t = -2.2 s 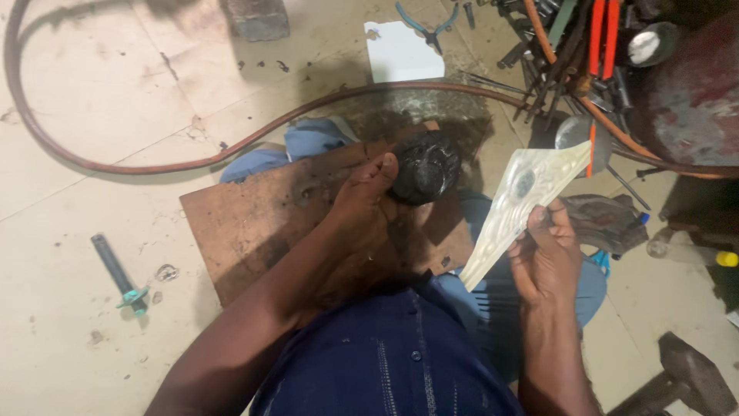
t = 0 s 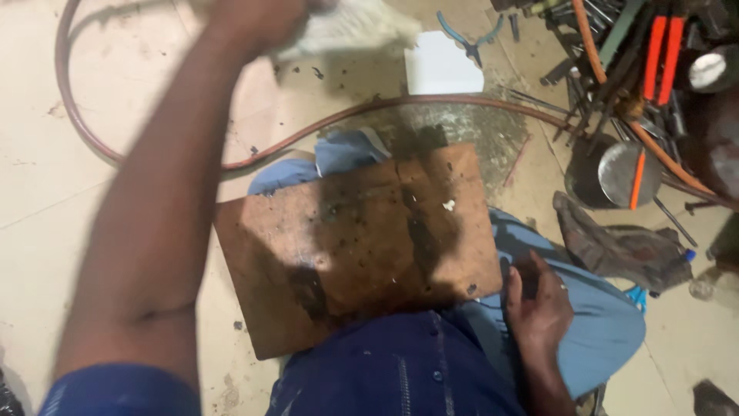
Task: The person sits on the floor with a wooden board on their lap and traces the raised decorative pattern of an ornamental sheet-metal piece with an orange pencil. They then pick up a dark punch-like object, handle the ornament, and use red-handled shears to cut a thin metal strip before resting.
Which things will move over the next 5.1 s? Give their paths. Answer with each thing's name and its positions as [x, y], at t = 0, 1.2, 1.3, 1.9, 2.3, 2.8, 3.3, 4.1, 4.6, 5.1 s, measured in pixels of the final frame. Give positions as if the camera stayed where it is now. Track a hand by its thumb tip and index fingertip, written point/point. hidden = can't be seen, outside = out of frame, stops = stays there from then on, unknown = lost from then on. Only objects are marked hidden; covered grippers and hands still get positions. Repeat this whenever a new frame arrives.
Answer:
embossed triangular metal ornament: [346, 28] [458, 183] [458, 184] [457, 151] stops
wooden board: [358, 248] [358, 248] [358, 248] [358, 248] [359, 245] [354, 237] [361, 242] [318, 220] [301, 209] [312, 210]
small white scrap: [448, 206] [448, 206] [448, 206] [448, 206] [448, 206] [448, 206] [456, 195] [696, 375] [696, 375] hidden
grey-brown striped rag: [624, 248] [624, 248] [624, 248] [624, 248] [624, 248] [624, 248] [624, 248] [624, 248] [641, 269] [664, 357]
blue-handled scissors: [636, 297] [636, 297] [636, 297] [636, 297] [636, 297] [636, 297] [636, 297] hidden hidden outside
left hand: [326, 8]/[307, 1] [448, 167]/[453, 133] [449, 166]/[454, 132] [451, 111]/[437, 92] [255, 200]/[240, 212] [256, 194]/[250, 192] [262, 194]/[254, 191] [236, 183]/[222, 187] [223, 182]/[203, 191] [243, 176]/[221, 189]
right hand: [515, 270]/[533, 254] [506, 293]/[516, 283] [505, 296]/[514, 285] [507, 281]/[516, 272] [508, 264]/[513, 258] [450, 209]/[457, 178] [461, 199]/[463, 169] [598, 284]/[636, 272] [597, 272]/[628, 256] [647, 380]/[687, 377]

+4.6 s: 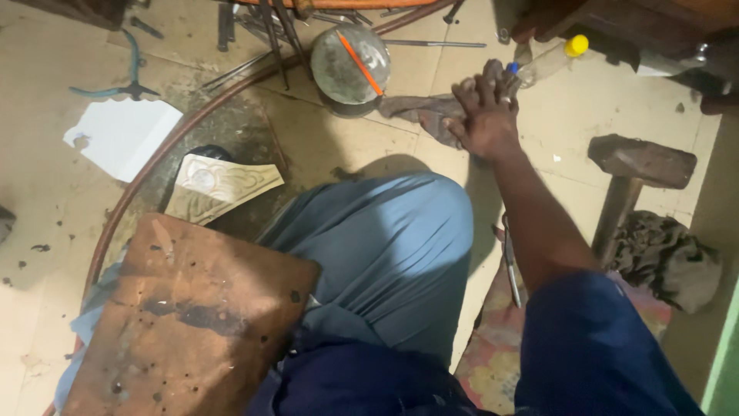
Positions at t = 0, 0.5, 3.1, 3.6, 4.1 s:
wooden board: [185, 324] [191, 317] outside hidden hidden
grey-brown striped rag: [445, 116] [531, 158] [535, 146] stops
blue-handled scissors: hidden [556, 219] [578, 186] stops
left hand: [99, 375]/[98, 393] [109, 354]/[109, 376] unknown
right hand: [448, 128]/[457, 91] [552, 173]/[575, 142] outside unknown

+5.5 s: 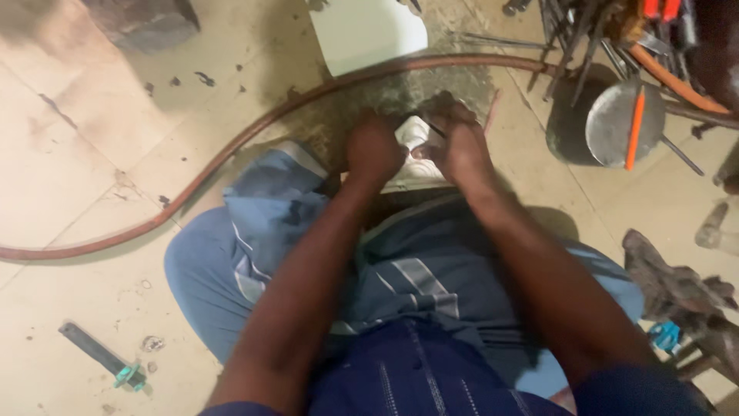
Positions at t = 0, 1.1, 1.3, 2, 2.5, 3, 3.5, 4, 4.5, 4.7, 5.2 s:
embossed triangular metal ornament: [413, 156] [442, 169] [449, 170] [454, 171] [461, 182] stops
orange pencil: [635, 127] [635, 127] [635, 127] [660, 171] hidden hidden hidden [687, 215] stops
pink pencil: [491, 112] [590, 206] [605, 220] [626, 223] hidden hidden hidden hidden hidden hidden [695, 235]
red-handled shears bunched with hammers: [661, 9] [661, 9] [661, 9] [661, 9] [661, 9] outside outside outside [681, 153] [672, 258] [657, 317]
left hand: [406, 153]/[395, 128] [420, 159]/[411, 127] [428, 159]/[418, 126] [429, 161]/[417, 130] [446, 143]/[428, 101] [447, 142]/[435, 110] [445, 137]/[435, 112] [438, 135]/[430, 112] [406, 125]/[404, 109] [384, 118]/[387, 99] [335, 149]/[327, 140]
right hand: [416, 155]/[421, 111] [562, 212]/[564, 199] [610, 205]/[627, 189] [639, 179]/[664, 168] [680, 39]/outside outside outside [651, 25]/[649, 9] [647, 231]/[653, 186] [640, 322]/[648, 286] [629, 358]/[629, 337]

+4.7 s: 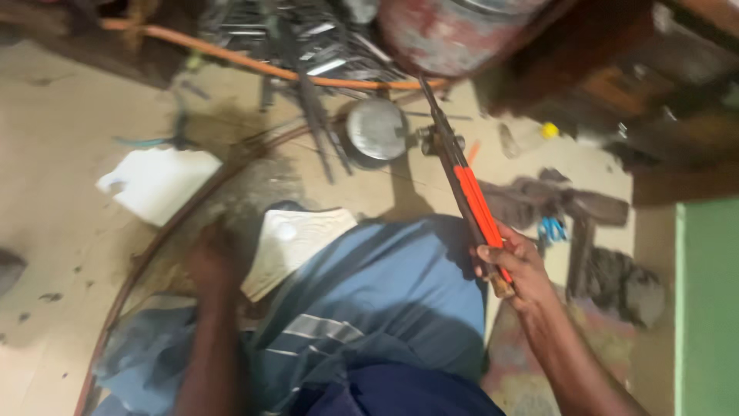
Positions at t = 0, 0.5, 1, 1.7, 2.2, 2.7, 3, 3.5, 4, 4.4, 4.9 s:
grey-brown striped rag: [522, 199] [522, 199] [522, 199] [522, 199] [522, 199] [558, 211] [588, 212] [576, 206] stops
orange pencil: [472, 153] [472, 153] [472, 153] [472, 153] [473, 157] [555, 241] [561, 239] [573, 235] [573, 235] hidden hidden
pink pencil: hidden [466, 175] [466, 175] [466, 175] [458, 160] [529, 200] [562, 219] [519, 212] [519, 212] [519, 212] hidden
red-handled shears bunched with hammers: [471, 196] [513, 236] [564, 208] [595, 168] [589, 157] stops
round steel anvil block: [376, 131] [376, 131] [376, 131] [376, 131] [376, 131] [376, 131] [376, 131] [355, 147] [436, 186] [560, 236] [577, 243]
thin metal file: [433, 122] [433, 122] [433, 122] [433, 122] [433, 122] [433, 122] [433, 122] [433, 122] [433, 122] [433, 122] [440, 157]
metal snips with curved handles: hidden [542, 249] [542, 249] [542, 249] [542, 249] [556, 270] [563, 280] hidden hidden hidden hidden
left hand: [229, 236]/[223, 221] [201, 285]/[190, 283] [201, 292]/[188, 281] [142, 338]/[128, 334] [92, 384]/[79, 381] [85, 413]/[73, 408] outside outside outside outside outside
right hand: [481, 254]/[476, 224] [515, 280]/[511, 264] [562, 240]/[564, 228] [612, 193]/[644, 182] [428, 193]/[442, 170] [536, 255]/[538, 236] [556, 248]/[562, 229] [333, 168]/[325, 114] [419, 203]/[418, 168] [529, 222]/[535, 200] [451, 188]/[452, 174]

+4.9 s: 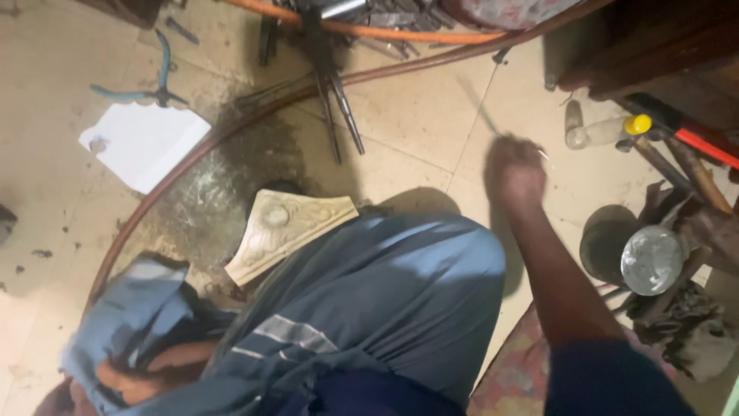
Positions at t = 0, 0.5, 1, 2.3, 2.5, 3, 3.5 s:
thin metal file: [491, 125] [569, 189] stops
long dark iron shears: [321, 58] [321, 58] [316, 35] hidden hidden hidden hidden
steel ruler: hidden hidden hidden outside outside outside [550, 171]
left hand: [106, 368]/[103, 364] [89, 373]/[80, 373] [106, 366]/[98, 369] [167, 382]/[154, 382] [179, 376]/[166, 376] [188, 360]/[174, 360] [83, 325]/[58, 322]
right hand: [499, 161]/[503, 144] [443, 114]/[441, 90] [329, 120]/[352, 85] outside outside outside [540, 232]/[547, 228]

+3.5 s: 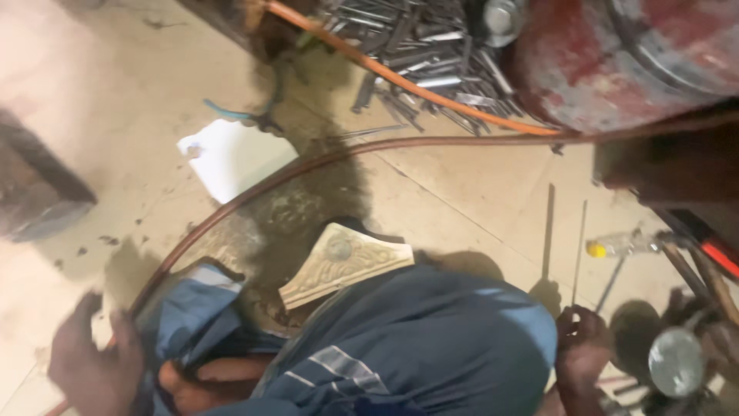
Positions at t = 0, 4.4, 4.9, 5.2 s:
steel ruler: [580, 254] [567, 264] stops
bunch of steel punches: [433, 64] [502, 181] [486, 178] [483, 184]
right hand: [566, 310]/[573, 307] [430, 159]/[458, 118] [409, 223]/[404, 180] [432, 272]/[420, 250]

